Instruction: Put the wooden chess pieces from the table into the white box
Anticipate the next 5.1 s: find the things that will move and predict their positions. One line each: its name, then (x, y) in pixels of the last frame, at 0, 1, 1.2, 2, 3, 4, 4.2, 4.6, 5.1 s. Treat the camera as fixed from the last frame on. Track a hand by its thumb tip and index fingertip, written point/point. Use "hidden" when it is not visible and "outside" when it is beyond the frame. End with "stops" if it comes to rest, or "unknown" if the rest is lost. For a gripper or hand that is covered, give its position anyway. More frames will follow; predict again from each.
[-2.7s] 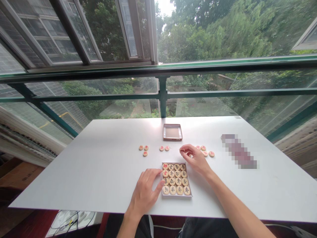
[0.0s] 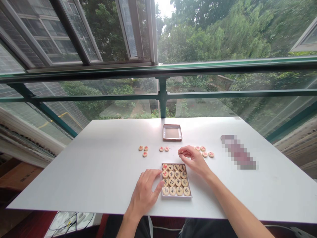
round wooden chess piece with red character: (180, 153) (181, 153) (181, 152) (177, 184) (160, 181) (164, 179) stops
right hand: (181, 155)/(179, 153) (181, 153)/(180, 154) (181, 153)/(180, 153) (181, 186)/(177, 183) (191, 178)/(189, 172) (190, 180)/(186, 176) stops

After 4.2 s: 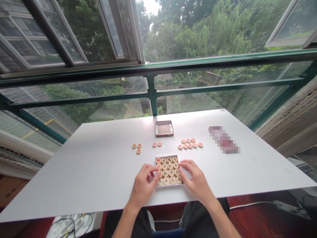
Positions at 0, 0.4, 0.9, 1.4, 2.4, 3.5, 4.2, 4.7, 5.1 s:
round wooden chess piece with red character: (134, 146) (134, 146) (134, 146) (134, 146) (133, 144) (163, 142) (161, 139) (163, 140) (163, 140)
left hand: (159, 173)/(160, 171) (160, 175)/(161, 174) (155, 170)/(157, 170) (138, 153)/(140, 151) (134, 146)/(134, 142) (164, 145)/(165, 140) (163, 141)/(162, 137) (164, 142)/(165, 138) (164, 143)/(164, 139)
right hand: (181, 169)/(178, 166) (181, 169)/(178, 167) (182, 170)/(178, 167) (182, 170)/(178, 168) (182, 170)/(179, 168) (182, 161)/(178, 159) (167, 137)/(166, 137) (166, 141)/(164, 140) (165, 143)/(164, 139)

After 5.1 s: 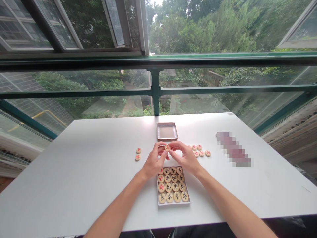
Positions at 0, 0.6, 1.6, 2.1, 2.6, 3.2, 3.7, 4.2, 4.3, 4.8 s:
left hand: (168, 151)/(168, 146) (168, 151)/(168, 146) (167, 150)/(170, 154) (162, 148)/(167, 152) (159, 191)/(156, 170) (164, 203)/(157, 169) stops

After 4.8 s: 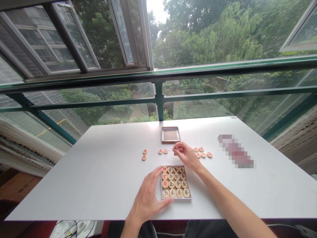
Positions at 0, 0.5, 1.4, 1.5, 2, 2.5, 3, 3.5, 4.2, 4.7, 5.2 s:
round wooden chess piece with red character: (175, 149) (177, 145) (180, 183) (180, 184) (171, 193) (167, 191) stops
left hand: (169, 198)/(163, 169) (168, 198)/(163, 169) (162, 191)/(163, 170) (160, 192)/(163, 170) (160, 192)/(163, 171) (160, 192)/(164, 171) (160, 191)/(163, 172) stops
right hand: (174, 149)/(174, 149) (177, 146)/(177, 145) (181, 184)/(180, 183) (180, 185)/(179, 184) (172, 191)/(173, 194) (169, 189)/(168, 192) (167, 191)/(168, 196) (169, 190)/(168, 195) (170, 190)/(166, 190) (170, 191)/(166, 190) (186, 180)/(184, 178)

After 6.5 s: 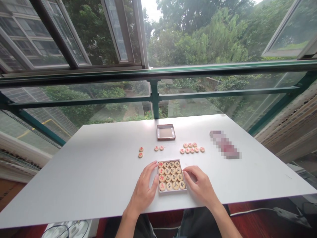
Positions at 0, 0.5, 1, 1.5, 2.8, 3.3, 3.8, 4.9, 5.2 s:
round wooden chess piece with red character: (185, 145) (185, 145) (186, 144) (185, 143) (173, 148) (171, 152) (169, 154) (166, 151) (167, 152)
left hand: (157, 176)/(159, 164) (184, 149)/(188, 143) (188, 145)/(188, 143) (187, 145)/(188, 143) (175, 153)/(176, 147) (172, 156)/(176, 151) (169, 155)/(173, 153) (166, 152)/(170, 149) (167, 153)/(171, 149)
right hand: (186, 172)/(184, 173) (195, 169)/(192, 169) (196, 170)/(192, 172) (195, 171)/(192, 172) (193, 170)/(191, 171) stops

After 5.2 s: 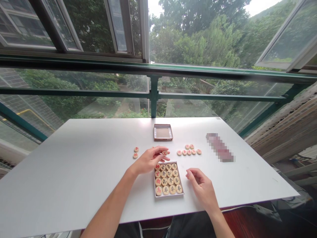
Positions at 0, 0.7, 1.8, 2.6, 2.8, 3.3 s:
round wooden chess piece with red character: (165, 153) (168, 158) (171, 163) (169, 165) stops
left hand: (165, 154)/(169, 151) (168, 161)/(171, 156) (162, 161)/(161, 161) (160, 166)/(161, 165) stops
right hand: (188, 172)/(187, 173) (173, 162)/(171, 157) (173, 165)/(170, 162) (170, 166)/(169, 166) stops

